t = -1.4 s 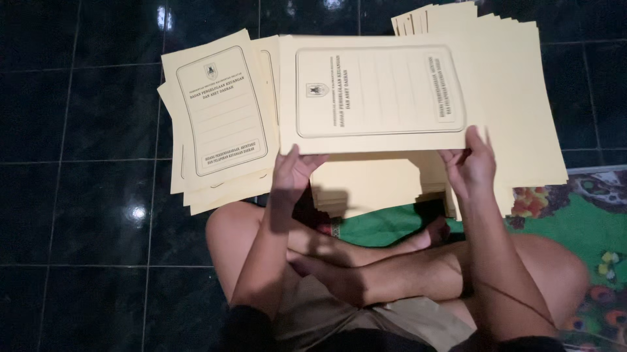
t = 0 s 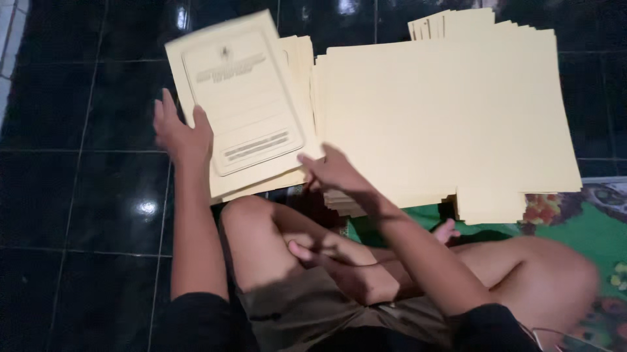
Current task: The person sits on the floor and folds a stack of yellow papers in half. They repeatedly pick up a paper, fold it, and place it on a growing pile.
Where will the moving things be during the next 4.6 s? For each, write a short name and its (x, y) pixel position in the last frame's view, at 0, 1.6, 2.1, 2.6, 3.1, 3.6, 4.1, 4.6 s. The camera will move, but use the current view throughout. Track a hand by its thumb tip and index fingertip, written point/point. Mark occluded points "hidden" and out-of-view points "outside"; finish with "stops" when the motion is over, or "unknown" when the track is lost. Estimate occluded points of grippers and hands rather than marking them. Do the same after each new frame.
yellow printed paper folder: (245, 104) (228, 110) stops
yellow printed paper folder: (441, 119) (362, 110) (368, 101) (371, 98) (363, 106) (362, 102) (361, 105) (359, 107)
left hand: (199, 110)/(165, 91) (359, 179)/(351, 166) (287, 149)/(325, 141) (365, 173)/(374, 171) (378, 182)/(375, 172) (377, 169)/(371, 163) (369, 174)/(358, 159) (366, 168)/(360, 167)
right hand: (297, 155)/(323, 145) (363, 198)/(362, 195) (378, 200)/(370, 180) (390, 166)/(407, 191) (394, 159)/(382, 176) (412, 153)/(397, 170) (505, 144)/(461, 132) (463, 133)/(440, 140)

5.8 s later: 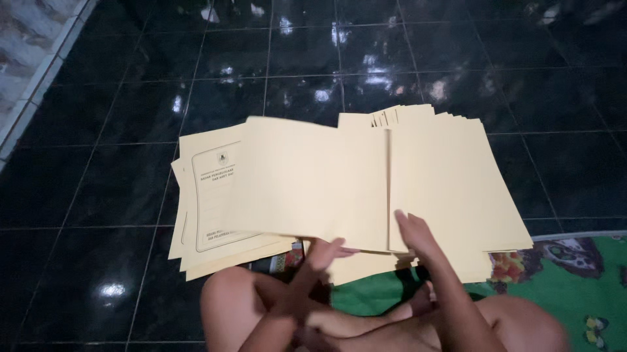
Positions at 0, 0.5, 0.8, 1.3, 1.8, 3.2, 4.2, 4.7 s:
yellow printed paper folder: (323, 186) (339, 189) (334, 195) (343, 188) (335, 185) (317, 190) (364, 192) (342, 194)
left hand: (346, 241)/(336, 246) (329, 244)/(327, 245) (324, 251)/(323, 244) (265, 206)/(297, 202) (347, 251)/(351, 246) (305, 247)/(322, 262) (301, 219)/(290, 205) (319, 223)/(300, 197)
right hand: (386, 214)/(401, 220) (409, 202)/(410, 217) (416, 198)/(426, 208) (424, 201)/(410, 210) (381, 219)/(372, 224) (377, 215)/(379, 217) (406, 220)/(410, 225) (365, 238)/(374, 224)

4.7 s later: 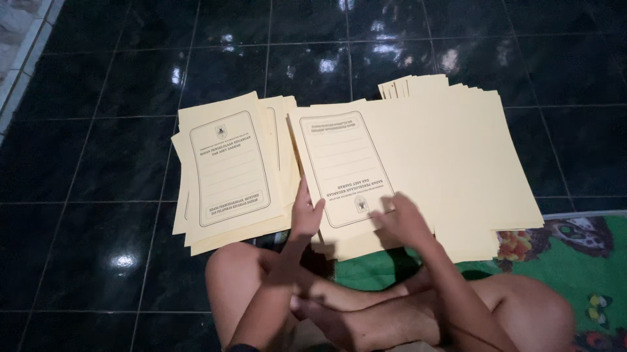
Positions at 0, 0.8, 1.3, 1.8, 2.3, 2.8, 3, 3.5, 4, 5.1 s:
yellow printed paper folder: (348, 171) (373, 172) (369, 166) (338, 153) (336, 165) (269, 164) (264, 170) (250, 174) stops
yellow printed paper folder: (451, 161) (451, 161) (451, 161) (451, 161) (451, 161) (451, 161) (451, 161) (451, 161) (411, 172) (348, 155)
left hand: (324, 201)/(304, 174) (350, 216)/(349, 212) (337, 204)/(338, 198) (300, 199)/(298, 194) (310, 192)/(309, 188) (260, 216)/(241, 187) (228, 217)/(201, 194) (341, 213)/(336, 198) (319, 199)/(318, 190) (301, 189)/(306, 193)
right hand: (371, 216)/(380, 202) (371, 201)/(366, 209) (408, 185)/(384, 211) (421, 179)/(412, 178) (387, 191)/(392, 200) (369, 207)/(368, 192) (365, 214)/(362, 204) (371, 247)/(372, 207) (380, 232)/(374, 216) (392, 238)/(377, 207)

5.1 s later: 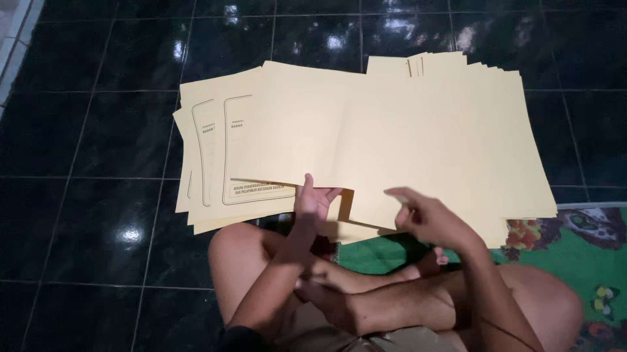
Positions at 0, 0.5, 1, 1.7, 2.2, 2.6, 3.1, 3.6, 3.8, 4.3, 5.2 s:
yellow printed paper folder: (362, 135) (343, 134) (334, 140) (328, 146) (320, 147) (309, 148) (322, 144) (360, 157) (367, 154) (329, 128) (327, 155)
left hand: (307, 170)/(312, 174) (325, 182)/(330, 183) (354, 196)/(353, 187) (356, 193)/(361, 204) (349, 193)/(341, 200) (360, 199)/(371, 209) (370, 211)/(381, 223) (360, 240)/(362, 242) (352, 240)/(348, 246) (322, 193)/(331, 179) (351, 215)/(358, 230)
right hand: (401, 224)/(387, 191) (402, 189)/(403, 178) (383, 188)/(383, 205) (397, 183)/(402, 174) (422, 172)/(428, 159) (390, 192)/(393, 189) (396, 179)/(397, 199) (464, 158)/(461, 159) (479, 159)/(473, 165) (410, 182)/(409, 192) (417, 175)/(404, 168)

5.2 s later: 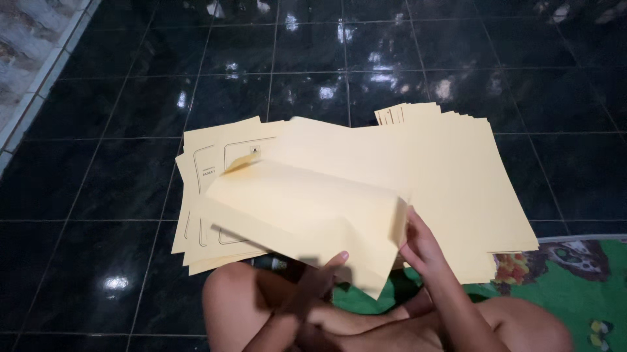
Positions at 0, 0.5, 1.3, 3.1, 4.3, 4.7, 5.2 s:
yellow printed paper folder: (318, 196) (359, 185) (366, 189) (373, 188) (363, 200) (376, 210) (357, 219)
left hand: (344, 253)/(351, 268) (345, 265)/(365, 239) (351, 241)/(357, 265) (340, 254)/(340, 249) (297, 200)/(318, 209) (324, 228)/(301, 183) (342, 242)/(336, 235)
right hand: (403, 213)/(391, 207) (389, 224)/(391, 231) (362, 234)/(361, 262) (460, 209)/(479, 199) (389, 233)/(409, 222) (438, 202)/(466, 194) (414, 223)/(434, 216)

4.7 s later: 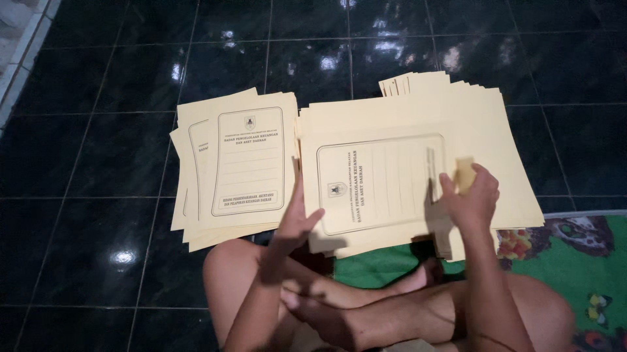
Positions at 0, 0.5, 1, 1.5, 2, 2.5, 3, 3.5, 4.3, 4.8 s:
yellow printed paper folder: (377, 186) (358, 195) (406, 130) (385, 155) (345, 154) (337, 155) (338, 156) (350, 156) (380, 166) (375, 167)
left hand: (324, 206)/(299, 158) (342, 219)/(336, 211) (358, 224)/(350, 206) (375, 242)/(375, 241) (367, 238)/(366, 238) (362, 227)/(357, 205) (350, 218)/(346, 226) (343, 218)/(338, 205) (344, 218)/(335, 197) (320, 198)/(314, 204)
right hand: (442, 176)/(472, 168) (416, 198)/(436, 191) (422, 184)/(426, 192) (411, 202)/(423, 221) (361, 222)/(351, 208) (420, 208)/(417, 203) (421, 194)/(424, 182) (419, 200)/(425, 177) (411, 221)/(406, 208) (411, 184)/(421, 197)

